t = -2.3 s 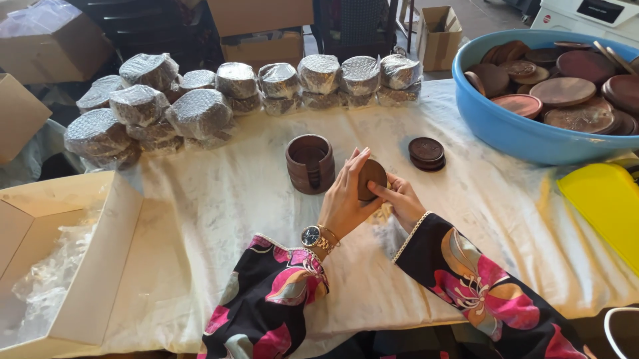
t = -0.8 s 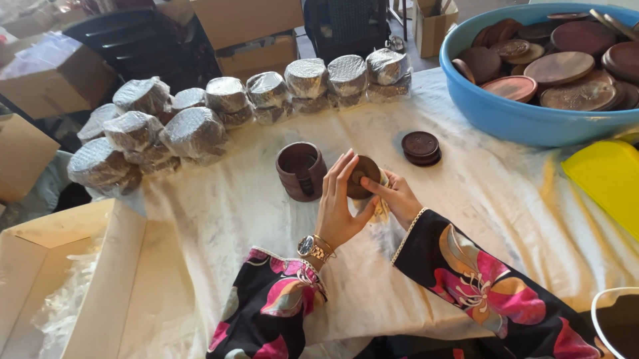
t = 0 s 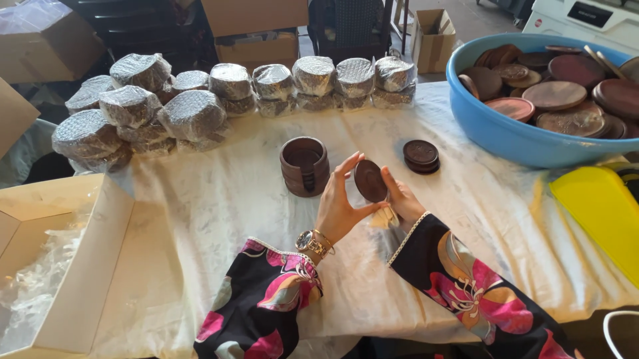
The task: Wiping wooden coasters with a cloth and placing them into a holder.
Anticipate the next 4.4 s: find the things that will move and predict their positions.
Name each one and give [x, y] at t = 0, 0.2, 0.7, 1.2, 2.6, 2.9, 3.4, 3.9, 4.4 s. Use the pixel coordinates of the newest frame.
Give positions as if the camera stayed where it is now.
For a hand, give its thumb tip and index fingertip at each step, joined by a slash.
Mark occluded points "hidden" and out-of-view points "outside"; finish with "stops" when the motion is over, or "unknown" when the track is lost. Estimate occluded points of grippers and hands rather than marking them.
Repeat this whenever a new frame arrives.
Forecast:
dark wooden coaster: [370, 181] [368, 181] [376, 186] [379, 180] [367, 173] [375, 186] [372, 182] [376, 178] [364, 167]
cream wiping cloth: [384, 214] [390, 180] [384, 207] [391, 216] [386, 218] [391, 175] [392, 198] [390, 186] [389, 197]
left hand: [386, 206]/[356, 153] [384, 204]/[355, 155] [385, 209]/[370, 159] [385, 203]/[365, 153] [384, 195]/[364, 149] [386, 209]/[374, 160] [386, 205]/[364, 152] [390, 196]/[357, 149] [381, 191]/[352, 152]
right hand: [383, 171]/[367, 184] [399, 161]/[387, 164] [374, 180]/[369, 171] [386, 170]/[374, 194] [377, 178]/[369, 195] [404, 160]/[376, 163] [378, 178]/[374, 173] [403, 159]/[372, 167] [397, 163]/[393, 174]

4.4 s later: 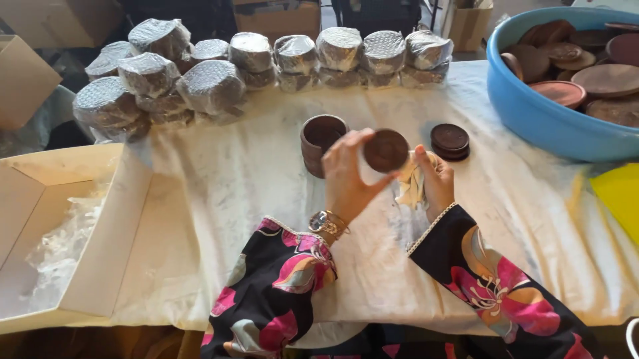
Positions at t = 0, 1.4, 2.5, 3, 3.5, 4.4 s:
dark wooden coaster: [385, 151] hidden [323, 137] stops
dark wooden coaster: [449, 137] [409, 154] [391, 173] [397, 183] [397, 176] [402, 153]
cream wiping cloth: [408, 183] [426, 165] [412, 200] [411, 203] [413, 202] [410, 188]
left hand: [402, 178]/[374, 134] [325, 133]/[303, 117] [410, 198]/[397, 147] [416, 213]/[404, 146] [417, 207]/[391, 141] [404, 190]/[375, 130]
right hand: [420, 149]/[414, 160] [416, 156]/[426, 143] [403, 165]/[395, 156] [406, 156]/[385, 161] [409, 151]/[393, 165] [411, 150]/[403, 152]

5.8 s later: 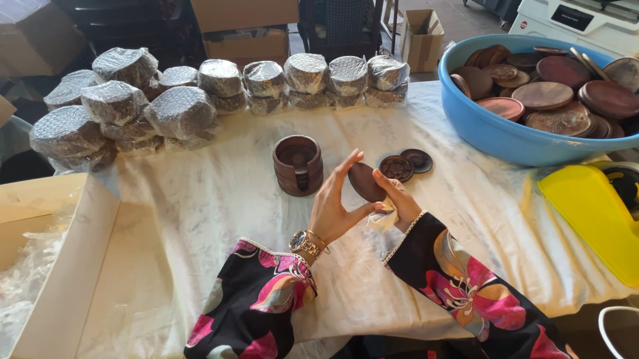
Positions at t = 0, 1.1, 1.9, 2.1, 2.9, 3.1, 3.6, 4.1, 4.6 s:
dark wooden coaster: [366, 182] [370, 171] [367, 173] [370, 173] [290, 144] [296, 153] stops
carved wooden coaster: [396, 168] [396, 168] [396, 168] [396, 168] [396, 168] [396, 168] [396, 168] [358, 182] [357, 181]
cream wiping cloth: [384, 213] [386, 205] [384, 186] [382, 206] [369, 205] [366, 206] [385, 193] [367, 199] [371, 194]
left hand: [382, 209]/[358, 152] [384, 204]/[355, 150] [376, 200]/[357, 150] [379, 203]/[353, 148] [311, 153]/[273, 127] [312, 157]/[277, 133] [287, 146]/[265, 132] [349, 190]/[357, 171] [354, 196]/[357, 182]
right hand: [379, 172]/[364, 179] [380, 166]/[371, 169] [374, 171]/[369, 162] [380, 165]/[370, 168] [369, 171]/[363, 189] [366, 175]/[359, 191] [369, 182]/[396, 147] [354, 208]/[364, 177] [357, 207]/[362, 178]

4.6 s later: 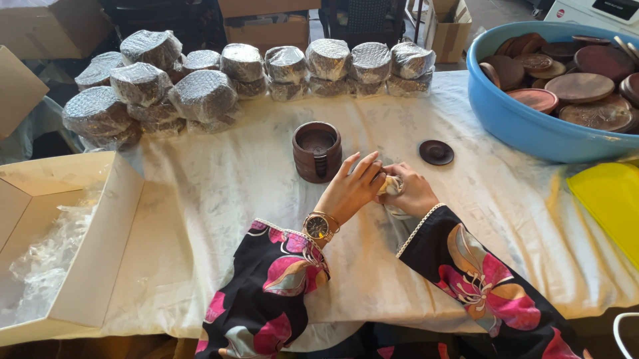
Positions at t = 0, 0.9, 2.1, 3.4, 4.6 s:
cream wiping cloth: [391, 187] [396, 187] [396, 174] [400, 188] [402, 185]
left hand: [373, 189]/[378, 174] [396, 192]/[364, 139] [395, 200]/[382, 150] stops
right hand: [376, 200]/[382, 171] [390, 163]/[377, 164] [403, 159]/[385, 162] [392, 167]/[381, 161] [391, 167]/[381, 160]

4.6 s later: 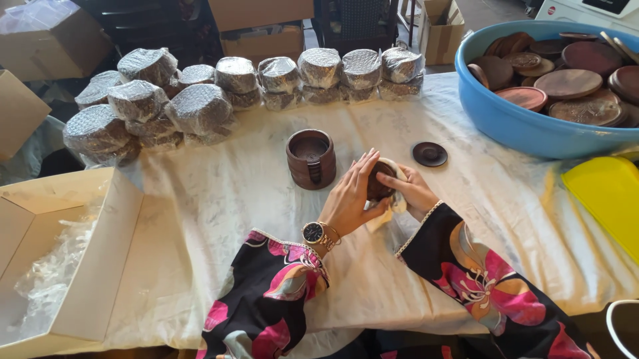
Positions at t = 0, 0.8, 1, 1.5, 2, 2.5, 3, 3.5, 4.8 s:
carved wooden coaster: [380, 181] [369, 166] [373, 177] [377, 168] [377, 174] [381, 169] [375, 170] [382, 179] [308, 149]
cream wiping cloth: [396, 186] [396, 186] [392, 179] [398, 186] [395, 167] [403, 177] [399, 171] [398, 183] [372, 187]
left hand: [388, 201]/[373, 153] [384, 187]/[359, 159] [383, 194]/[366, 161] [386, 190]/[364, 147] [386, 194]/[370, 154] [387, 194]/[373, 150] [386, 191]/[363, 150] [388, 200]/[383, 159] [319, 150]/[294, 141]
right hand: [384, 169]/[374, 162] [398, 154]/[392, 166] [388, 164]/[376, 152] [389, 162]/[383, 161] [398, 157]/[390, 154] [389, 164]/[384, 156] [389, 161]/[386, 164] [377, 179]/[377, 167] [372, 197]/[368, 181]

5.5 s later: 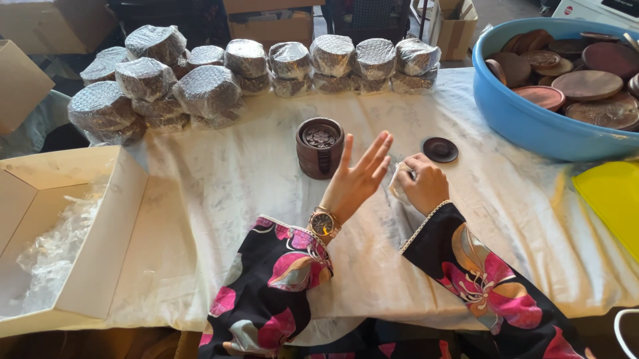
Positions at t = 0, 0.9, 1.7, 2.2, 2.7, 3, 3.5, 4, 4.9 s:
very dark wooden coaster: [440, 150] [405, 159] [386, 177] [391, 163] [392, 168] [391, 168] [389, 169] [399, 154] [390, 169]
cream wiping cloth: [400, 181] [410, 184] [403, 181] [399, 182] [412, 173] [406, 196] [405, 159] [409, 187] [408, 158]
left hand: [372, 174]/[385, 152] [381, 191]/[374, 189] [383, 184]/[376, 164] [383, 173]/[382, 149] [398, 194]/[379, 140] [402, 195]/[381, 140] [397, 192]/[383, 147] [403, 193]/[376, 138] [401, 193]/[381, 139]
right hand: [405, 170]/[404, 161] [400, 174]/[411, 156] [395, 166]/[403, 160] [414, 152]/[389, 156] [403, 157]/[393, 156] [402, 157]/[389, 168] [400, 161]/[388, 158] [410, 153]/[397, 161] [393, 162]/[385, 158]

